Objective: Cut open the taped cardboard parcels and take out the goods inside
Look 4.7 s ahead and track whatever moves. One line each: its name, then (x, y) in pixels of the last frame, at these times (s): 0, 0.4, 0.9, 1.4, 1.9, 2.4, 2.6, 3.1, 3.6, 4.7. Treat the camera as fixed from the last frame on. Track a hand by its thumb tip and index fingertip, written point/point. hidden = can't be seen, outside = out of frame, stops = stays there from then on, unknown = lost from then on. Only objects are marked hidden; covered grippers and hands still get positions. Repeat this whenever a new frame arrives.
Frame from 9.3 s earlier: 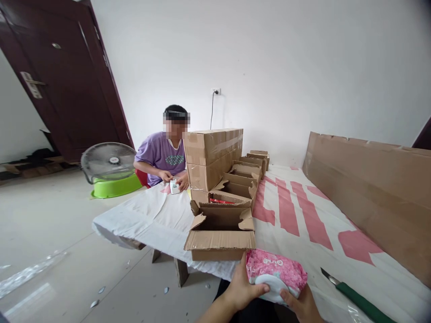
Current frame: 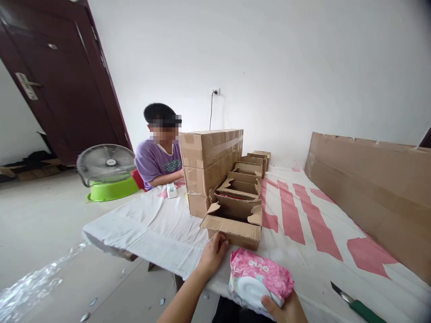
left hand: (227, 241)/(225, 243) (207, 229)/(219, 230) (205, 230)/(217, 230) (213, 238)/(219, 228) (213, 235)/(220, 228) (212, 234)/(219, 227) (213, 234)/(219, 228) (212, 235)/(219, 231) (213, 235)/(218, 230) (207, 233)/(210, 232)

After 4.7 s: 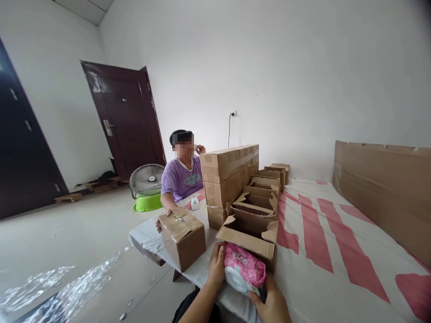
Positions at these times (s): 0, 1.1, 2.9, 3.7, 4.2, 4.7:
pink wet wipes pack: (244, 268) (239, 248) stops
small taped cardboard parcel: (182, 237) (182, 237) (169, 311) (283, 319) (282, 322) outside
left hand: (223, 245)/(226, 245) (232, 277)/(233, 260) (120, 316)/(135, 290) (241, 311)/(250, 276) (241, 313)/(246, 268) (240, 314)/(243, 262)
right hand: (253, 289)/(257, 278) (255, 290)/(255, 291) (253, 293)/(252, 291) outside outside/(383, 312) (271, 286)/(254, 279)

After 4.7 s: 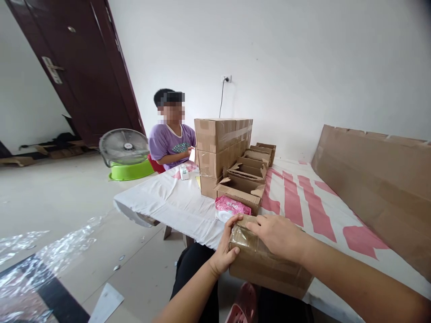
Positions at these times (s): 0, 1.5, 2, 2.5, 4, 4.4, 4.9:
left hand: (238, 251)/(239, 218) (239, 249)/(238, 217) (241, 250)/(244, 222) (240, 253)/(243, 225) unknown
right hand: (262, 233)/(248, 229) (289, 235)/(280, 228) (282, 224)/(273, 223) (276, 231)/(273, 232) (287, 221)/(288, 226) (285, 235)/(286, 241) (288, 228)/(280, 222)

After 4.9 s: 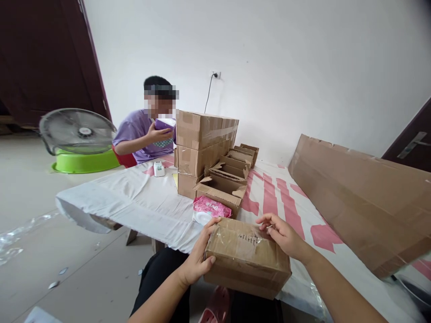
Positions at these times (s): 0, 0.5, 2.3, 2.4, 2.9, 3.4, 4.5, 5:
small taped cardboard parcel: (247, 257) (247, 256) (250, 256) (251, 254) (253, 253) (255, 248) stops
green utility knife: hidden hidden (320, 272) (318, 271) (324, 259) (256, 273) (248, 269) hidden
left hand: (214, 260)/(221, 228) (214, 259)/(221, 227) (218, 237)/(224, 236) (220, 236)/(225, 235) (222, 242)/(230, 231) (227, 248)/(230, 230) stops
right hand: (266, 229)/(259, 224) (261, 229)/(258, 234) (327, 282)/(331, 291) (324, 279)/(332, 292) (327, 265)/(327, 257) (266, 293)/(256, 268) (255, 284)/(251, 258) unknown

